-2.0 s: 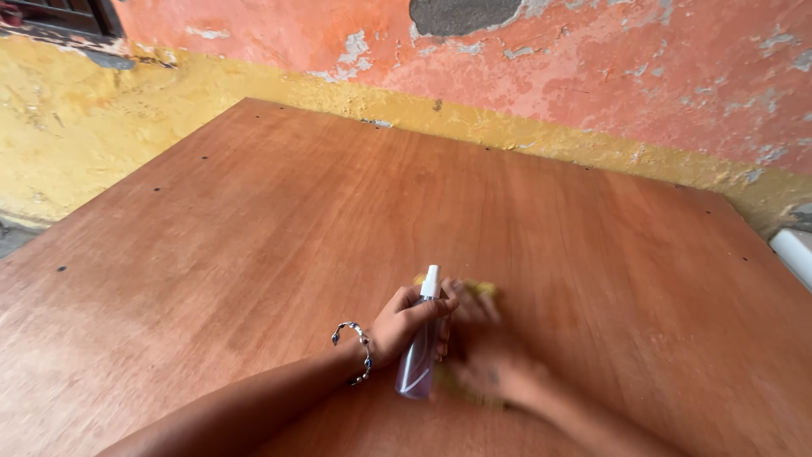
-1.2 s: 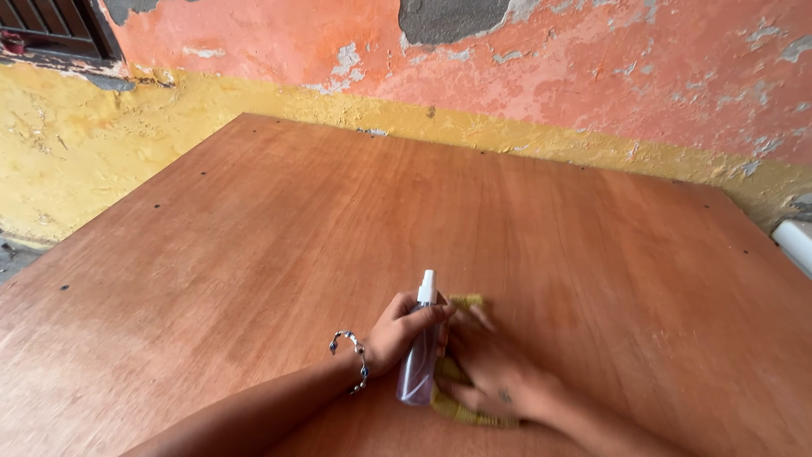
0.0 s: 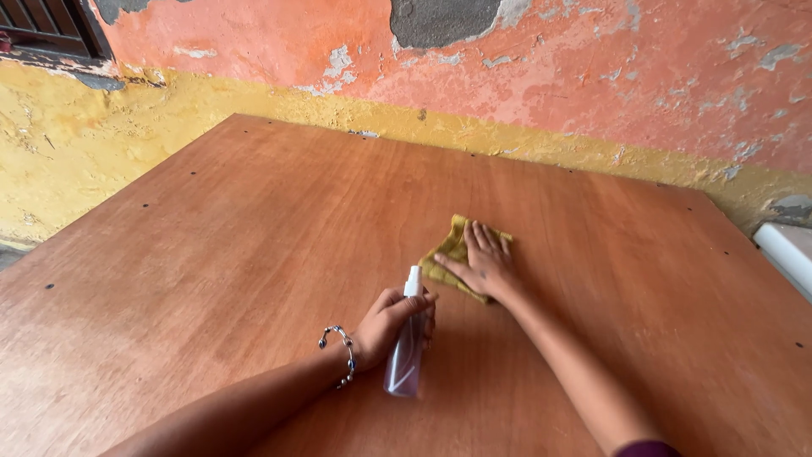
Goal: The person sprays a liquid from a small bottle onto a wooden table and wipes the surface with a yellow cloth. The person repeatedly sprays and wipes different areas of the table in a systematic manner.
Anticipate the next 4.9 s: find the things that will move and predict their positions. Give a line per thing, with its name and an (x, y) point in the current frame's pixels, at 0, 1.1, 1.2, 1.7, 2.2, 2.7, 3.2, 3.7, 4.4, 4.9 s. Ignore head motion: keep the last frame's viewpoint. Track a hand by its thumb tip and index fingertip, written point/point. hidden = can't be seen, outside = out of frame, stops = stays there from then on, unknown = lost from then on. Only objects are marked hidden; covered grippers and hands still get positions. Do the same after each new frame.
small clear spray bottle: (407, 338) (406, 348) (407, 350) (410, 354) (405, 357) (400, 349) (400, 339) (404, 342) (336, 330) (349, 347)
yellow cloth: (466, 256) (389, 237) (342, 271) (473, 222) (555, 340) (372, 251) (436, 310) (574, 256) (354, 297) (370, 258)
left hand: (429, 297)/(431, 312) (433, 303)/(430, 325) (431, 308)/(431, 329) (435, 316)/(433, 332) (429, 316)/(427, 334) (411, 304)/(416, 319) (408, 292)/(415, 309) (420, 296)/(420, 320) (321, 283)/(334, 289) (361, 304)/(366, 313)
right hand: (436, 261)/(468, 224) (359, 248)/(378, 202) (320, 292)/(326, 234) (460, 219)/(479, 193) (527, 335)/(558, 290) (348, 261)/(373, 215) (421, 339)/(418, 277) (545, 246)/(584, 225) (348, 333)/(335, 276) (346, 274)/(357, 221)

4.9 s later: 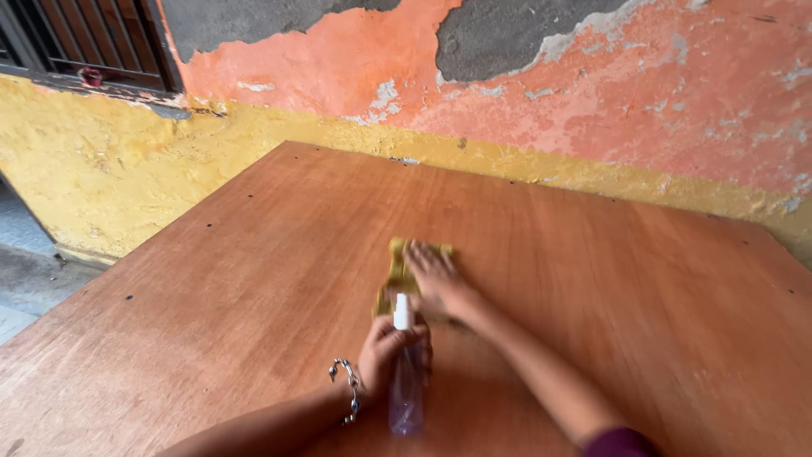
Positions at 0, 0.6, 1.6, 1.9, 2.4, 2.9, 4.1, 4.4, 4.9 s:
small clear spray bottle: (405, 369) (427, 390) (432, 389) (424, 396) (430, 390) (430, 398) (433, 381) stops
yellow cloth: (416, 279) (645, 312) (432, 253) (473, 388) (433, 276) (436, 333) (414, 251) (411, 282) (600, 325)
left hand: (417, 326)/(420, 336) (448, 349)/(447, 370) (452, 347)/(451, 365) (443, 353)/(442, 373) (447, 359)/(443, 377) (451, 365)/(447, 383) (454, 341)/(454, 361) (447, 333)/(450, 352) (455, 338)/(453, 357)
right hand: (393, 294)/(404, 242) (621, 300)/(656, 282) (410, 254)/(437, 226) (472, 426)/(457, 356) (410, 285)/(429, 241) (426, 367)/(413, 312) (390, 248)/(413, 221) (388, 291)/(407, 251) (571, 317)/(592, 279)

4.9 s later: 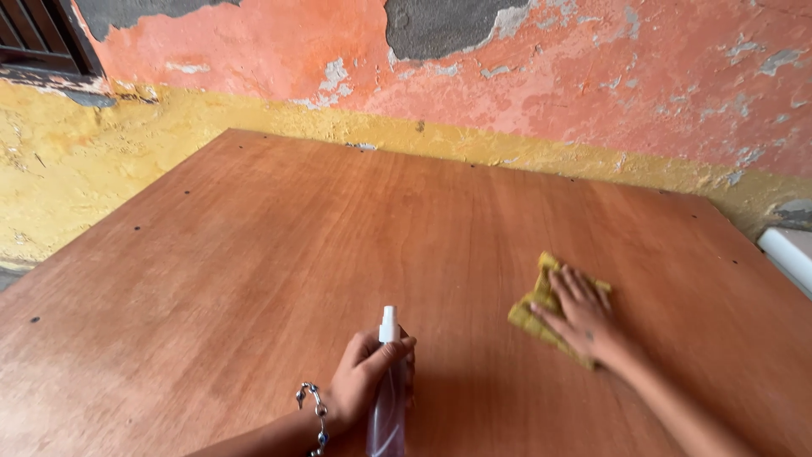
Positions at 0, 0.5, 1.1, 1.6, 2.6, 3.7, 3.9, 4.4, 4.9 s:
small clear spray bottle: (387, 386) (383, 385) (383, 381) (382, 380) (382, 380) (376, 393) (371, 403) (378, 397) (379, 403)
yellow cloth: (560, 308) (408, 291) (475, 249) (423, 356) (463, 286) (360, 296) (404, 312) (520, 335) (372, 279)
left hand: (408, 340)/(407, 360) (401, 336)/(403, 353) (401, 337)/(404, 353) (398, 335)/(401, 349) (403, 337)/(402, 356) (396, 347)/(398, 359) (388, 354)/(393, 368) (400, 351)/(400, 371) (396, 354)/(399, 369)
right hand: (530, 303)/(550, 263) (381, 319)/(388, 255) (448, 248)/(475, 217) (419, 354)/(398, 303) (435, 302)/(449, 249) (335, 322)/(354, 259) (373, 329)/(375, 270) (489, 342)/(517, 290) (341, 291)/(363, 242)

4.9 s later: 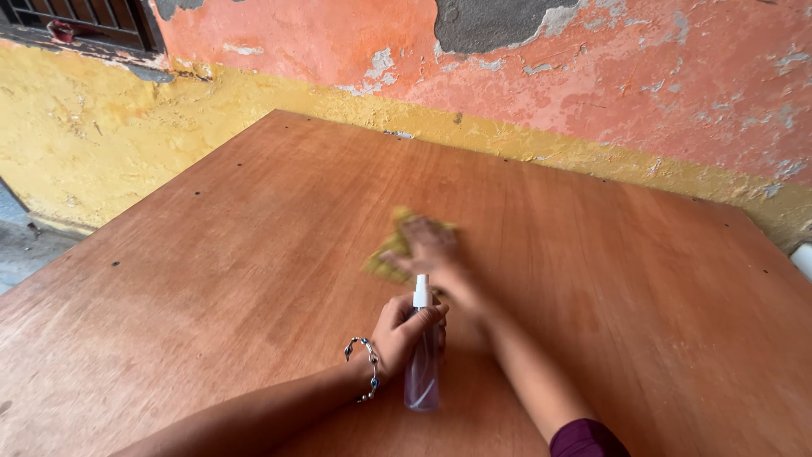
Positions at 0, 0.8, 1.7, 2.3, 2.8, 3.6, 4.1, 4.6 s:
small clear spray bottle: (422, 348) (427, 339) (426, 344) (362, 343) (369, 340) (371, 334) (370, 330) (368, 311)
yellow cloth: (411, 248) (415, 240) (475, 221) (492, 250) (345, 269) (351, 236) (401, 233) (374, 244)
left hand: (440, 306)/(441, 321) (444, 299)/(444, 317) (451, 305)/(448, 323) (385, 297)/(387, 313) (388, 298)/(389, 305) (393, 298)/(390, 309) (390, 299)/(388, 312) (358, 273)/(373, 276)
right hand: (383, 256)/(403, 213) (390, 248)/(415, 210) (446, 222)/(465, 201) (468, 252)/(487, 214) (345, 287)/(326, 238) (328, 257)/(330, 207) (378, 252)/(386, 204) (364, 285)/(347, 243)

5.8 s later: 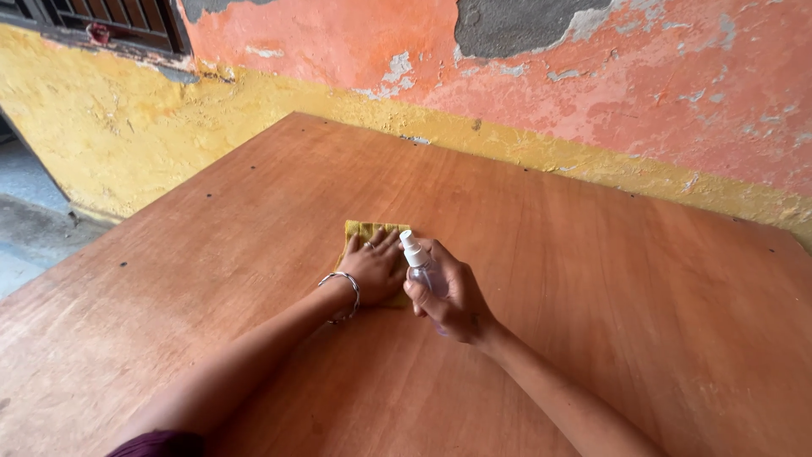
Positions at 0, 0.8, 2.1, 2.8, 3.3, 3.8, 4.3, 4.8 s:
small clear spray bottle: (428, 282) (435, 279) (444, 283) (432, 282) (453, 272) (464, 265) (449, 276) (453, 278)
yellow cloth: (377, 260) (362, 309) (372, 307) (378, 303) (377, 304) (395, 218) (403, 277) (334, 227)
left hand: (411, 274)/(410, 238) (398, 323)/(398, 282) (405, 320)/(403, 281) (409, 315)/(415, 276) (409, 331)/(416, 299) (417, 234)/(424, 210) (436, 299)/(443, 271) (371, 229)/(351, 202)
right hand: (409, 284)/(405, 251) (424, 263)/(454, 206) (428, 260)/(448, 232) (414, 270)/(416, 233) (434, 257)/(444, 220) (442, 254)/(449, 217) (429, 267)/(435, 230) (434, 264)/(446, 226)

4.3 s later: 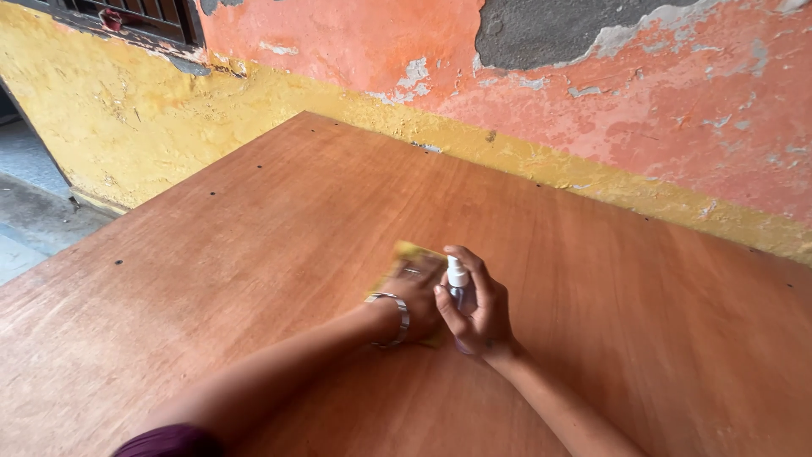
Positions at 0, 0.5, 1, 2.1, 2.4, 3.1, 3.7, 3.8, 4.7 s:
small clear spray bottle: (461, 298) (465, 300) (416, 274) (378, 267) (307, 249) (309, 249) (290, 258) (287, 263) (261, 254)
yellow cloth: (409, 291) (338, 235) (385, 259) (302, 224) (279, 273) (215, 236) (246, 180) (206, 188) (225, 173)
left hand: (442, 317)/(450, 287) (377, 239)/(357, 209) (417, 282)/(424, 240) (330, 222)/(324, 198) (302, 293)/(314, 270) (254, 231)/(236, 201) (274, 175)/(260, 155) (237, 179)/(218, 156) (250, 169)/(236, 149)
right hand: (440, 287)/(448, 249) (445, 284)/(460, 245) (399, 262)/(417, 224) (364, 259)/(373, 220) (293, 238)/(309, 201) (295, 231)/(315, 193) (272, 253)/(281, 213) (269, 256)/(278, 215) (244, 253)/(253, 208)

